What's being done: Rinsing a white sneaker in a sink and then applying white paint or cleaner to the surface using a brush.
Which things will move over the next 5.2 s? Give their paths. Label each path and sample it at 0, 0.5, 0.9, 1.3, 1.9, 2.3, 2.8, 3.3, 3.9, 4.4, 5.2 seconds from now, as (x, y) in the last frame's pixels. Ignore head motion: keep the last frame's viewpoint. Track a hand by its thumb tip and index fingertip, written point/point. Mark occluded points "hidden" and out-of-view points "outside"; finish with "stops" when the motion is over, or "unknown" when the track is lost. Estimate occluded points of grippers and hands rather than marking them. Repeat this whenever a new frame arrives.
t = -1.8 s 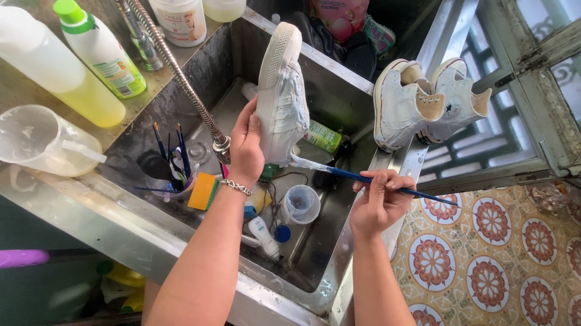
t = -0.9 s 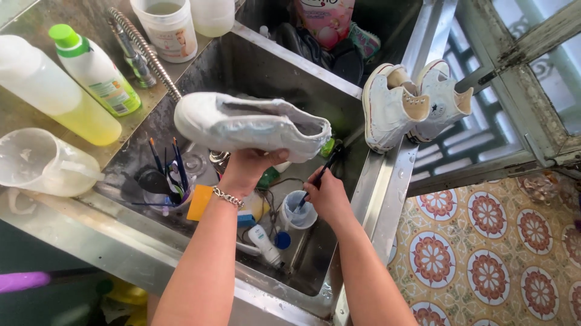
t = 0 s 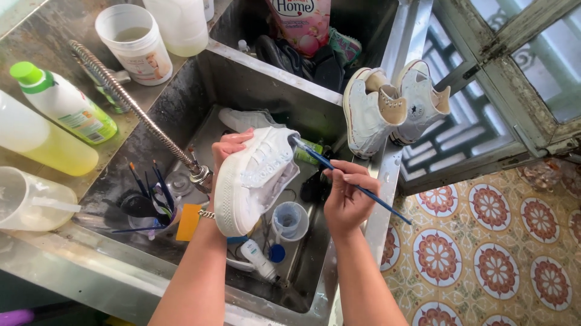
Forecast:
white low-top sneaker: (254, 177) (253, 178) (246, 171) (241, 163) (237, 156) (233, 161) (258, 176) (260, 177) (252, 148) (239, 122) (236, 115)
long blue paintbrush: (350, 180) (350, 189) (358, 187) (300, 193) (300, 189) (336, 177) (362, 180) (366, 180) (366, 175) (352, 172) (341, 163)
left hand: (289, 182)/(256, 150) (260, 165)/(238, 149) (261, 156)/(234, 146) (245, 137)/(223, 141) (236, 135)/(217, 137) (250, 143)/(227, 137) (260, 162)/(241, 148) (259, 161)/(242, 151) (277, 170)/(244, 155) (241, 117)/(231, 131) (298, 230)/(285, 197)
right hand: (338, 170)/(345, 180) (335, 177)/(339, 190) (365, 179)/(366, 192) (298, 195)/(299, 196) (297, 193)/(297, 195) (337, 168)/(339, 169) (370, 175)/(379, 183) (368, 175)/(372, 185) (367, 164)/(368, 177) (347, 163)/(347, 168) (337, 155)/(339, 159)

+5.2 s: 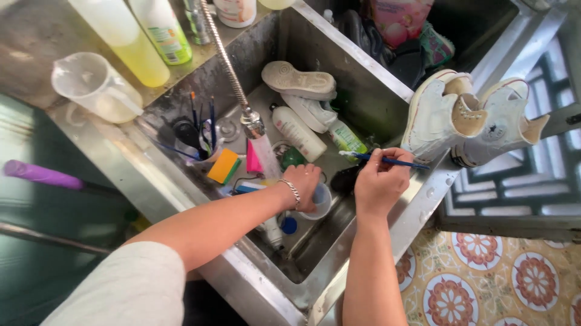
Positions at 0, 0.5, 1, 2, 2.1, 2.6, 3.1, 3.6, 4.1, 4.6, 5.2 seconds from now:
long blue paintbrush: (385, 160) (386, 160) (369, 155) (358, 154) (358, 153) (359, 153) (357, 153) (303, 141) (296, 154) (289, 166) hidden
small paint-coated measuring cup: (314, 197) (301, 161) (46, 125) (52, 109) stops
left hand: (317, 212)/(315, 177) (307, 182)/(293, 139) (75, 125)/(26, 111) (247, 221)/(205, 179) (259, 230)/(222, 187) (287, 163)/(278, 156) (268, 151)/(269, 147) (266, 130)/(276, 136) (249, 121)/(264, 133) (252, 113)/(269, 120) (281, 129)/(272, 135)
right hand: (384, 151)/(385, 156) (386, 150)/(389, 155) (365, 149)/(369, 149) (359, 154)/(357, 149) (359, 153)/(357, 148) (359, 155)/(356, 150) (358, 153)/(354, 149) (306, 147)/(311, 132) (269, 125)/(261, 132) (260, 140)/(273, 129) (264, 128)/(269, 119)

